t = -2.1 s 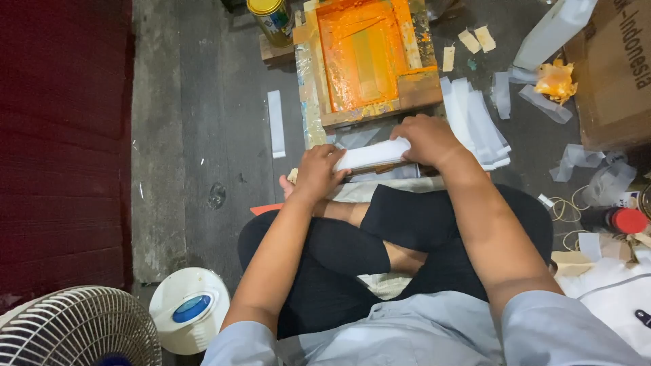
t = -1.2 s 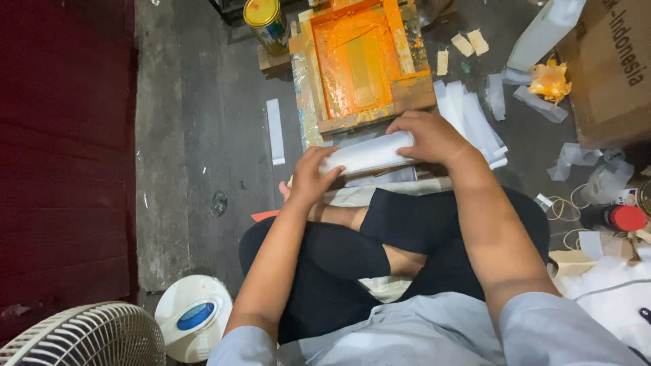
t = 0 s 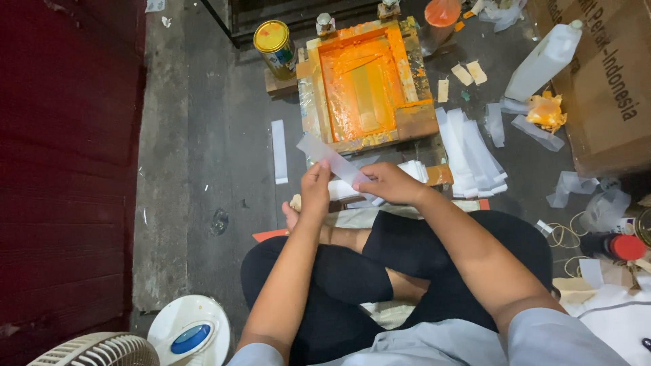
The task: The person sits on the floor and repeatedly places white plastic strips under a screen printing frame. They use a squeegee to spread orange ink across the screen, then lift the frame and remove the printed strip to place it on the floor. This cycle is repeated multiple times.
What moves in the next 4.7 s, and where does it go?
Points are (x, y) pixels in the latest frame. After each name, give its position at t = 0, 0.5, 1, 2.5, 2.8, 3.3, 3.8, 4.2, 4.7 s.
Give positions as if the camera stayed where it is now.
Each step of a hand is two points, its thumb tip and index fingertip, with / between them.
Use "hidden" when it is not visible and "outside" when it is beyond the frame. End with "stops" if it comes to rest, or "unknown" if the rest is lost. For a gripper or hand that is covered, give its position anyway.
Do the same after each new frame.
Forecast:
translucent white plastic strip: (334, 163) (368, 141) (389, 152) (390, 143) (381, 135) (370, 135) (381, 142) (391, 144) (395, 149)
left hand: (324, 164)/(332, 161) (363, 187)/(352, 158) (375, 199)/(374, 180) (364, 186)/(360, 176) (360, 181)/(354, 174) (356, 177)/(349, 171) (363, 185)/(358, 176) (366, 189)/(362, 179) (366, 191)/(362, 182)
right hand: (357, 187)/(363, 192) (362, 164)/(361, 164) (390, 134)/(388, 136) (402, 126)/(396, 120) (378, 152)/(374, 144) (360, 176)/(360, 166) (375, 156)/(375, 140) (401, 133)/(402, 119) (421, 115)/(424, 104)

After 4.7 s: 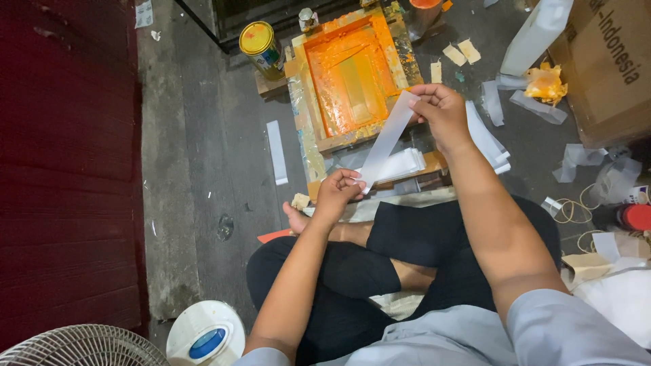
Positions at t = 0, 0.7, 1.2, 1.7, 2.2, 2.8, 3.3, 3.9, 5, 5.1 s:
translucent white plastic strip: (388, 140) (360, 156) (353, 163) (360, 165) (359, 139) (373, 113) (372, 112) (355, 111) stops
wooden screen printing frame with orange ink: (356, 79) (356, 79) (352, 81) (348, 61) (344, 47) stops
wooden squeegee: (398, 102) (406, 109) (401, 109) (397, 65) (398, 31) (407, 21) (409, 20) stops
left hand: (363, 186)/(359, 176) (341, 186)/(336, 177) (332, 190)/(329, 182) (340, 191)/(336, 181) (350, 167)/(343, 154) (371, 152)/(360, 140) (389, 154)/(369, 135) (387, 146)/(367, 130) stops
right hand: (410, 103)/(412, 91) (397, 137)/(399, 100) (397, 134)/(393, 100) (393, 105)/(393, 82) (390, 74)/(391, 45) (388, 63)/(387, 32) (388, 65)/(387, 34) stops

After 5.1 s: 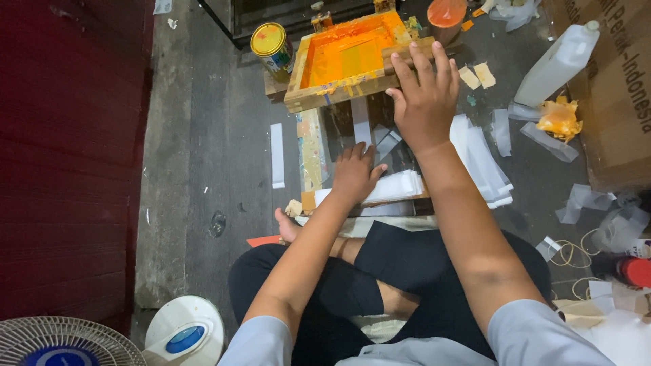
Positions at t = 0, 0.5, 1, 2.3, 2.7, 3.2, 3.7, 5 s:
translucent white plastic strip: (361, 123) (361, 125) (361, 150) hidden hidden hidden hidden hidden
wooden screen printing frame with orange ink: (350, 57) (350, 59) (354, 81) (357, 93) stops
wooden squeegee: (408, 54) (407, 59) (406, 104) (359, 81) (354, 97) (361, 136) (354, 78) (349, 79)
left hand: (383, 165)/(372, 147) (377, 168)/(370, 145) (319, 176)/(309, 156) (307, 153)/(292, 147) (303, 155)/(294, 150) (302, 156)/(305, 157) (306, 155)/(302, 158) (317, 158)/(314, 144)
right hand: (392, 86)/(394, 57) (393, 92)/(394, 66) (397, 132)/(397, 99) (367, 86)/(354, 82) (361, 106)/(356, 101) (365, 143)/(363, 142) (353, 91)/(351, 84) (356, 102)/(348, 86)

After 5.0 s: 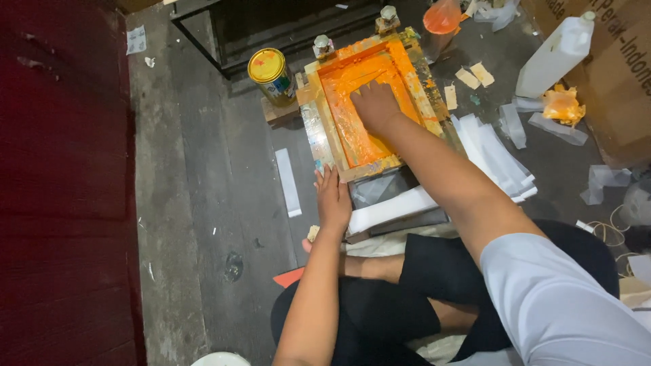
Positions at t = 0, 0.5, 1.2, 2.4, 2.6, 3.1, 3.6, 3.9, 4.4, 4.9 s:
wooden squeegee: (359, 96) (375, 145) (355, 98) (361, 107) (364, 116) (376, 126) (364, 119) (377, 156) (357, 102) (375, 154)
right hand: (369, 117)/(359, 103) (381, 158)/(373, 147) (361, 108)/(358, 101) (369, 114)/(364, 113) (374, 130)/(364, 118) (377, 134)/(378, 133) (366, 129)/(364, 114) (384, 167)/(379, 154) (361, 112)/(361, 104) (379, 163)/(379, 151)

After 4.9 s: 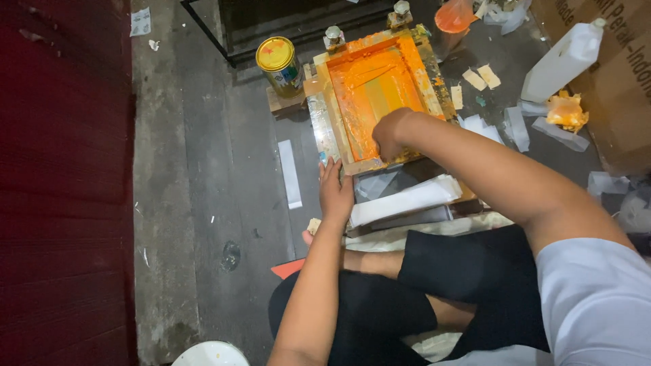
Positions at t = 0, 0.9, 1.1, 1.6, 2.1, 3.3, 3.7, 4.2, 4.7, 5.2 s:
wooden squeegee: (380, 147) (374, 123) (381, 148) (369, 96) (379, 144) (382, 136) (369, 100) (385, 145) (366, 97) (385, 153)
right hand: (385, 157)/(384, 145) (379, 134)/(379, 121) (389, 158)/(390, 152) (373, 107)/(372, 97) (389, 152)/(384, 147) (382, 138)/(385, 138) (378, 115)/(371, 104) (396, 147)/(388, 150) (373, 111)/(370, 104) (393, 158)/(389, 154)

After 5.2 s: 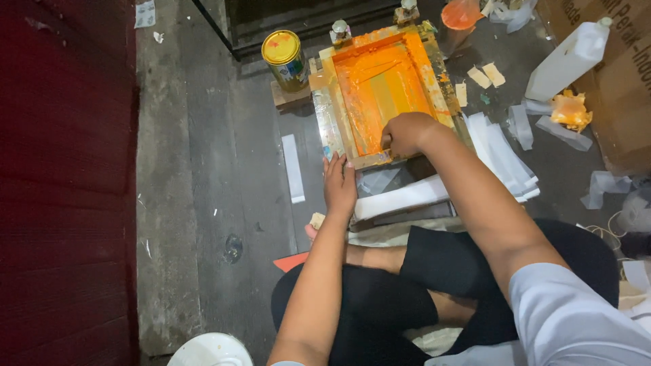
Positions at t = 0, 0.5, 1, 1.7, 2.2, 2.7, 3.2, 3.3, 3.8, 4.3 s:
wooden squeegee: (389, 146) (371, 91) (380, 135) (381, 137) (373, 88) (390, 137) (372, 88) (373, 91) (398, 145) (459, 123)
right hand: (397, 152)/(392, 148) (375, 108)/(372, 93) (387, 140)/(384, 142) (391, 142)/(384, 140) (380, 95)/(373, 85) (399, 148)/(390, 137) (374, 91)/(373, 85) (376, 103)/(375, 94) (404, 150)/(392, 140) (468, 138)/(449, 113)

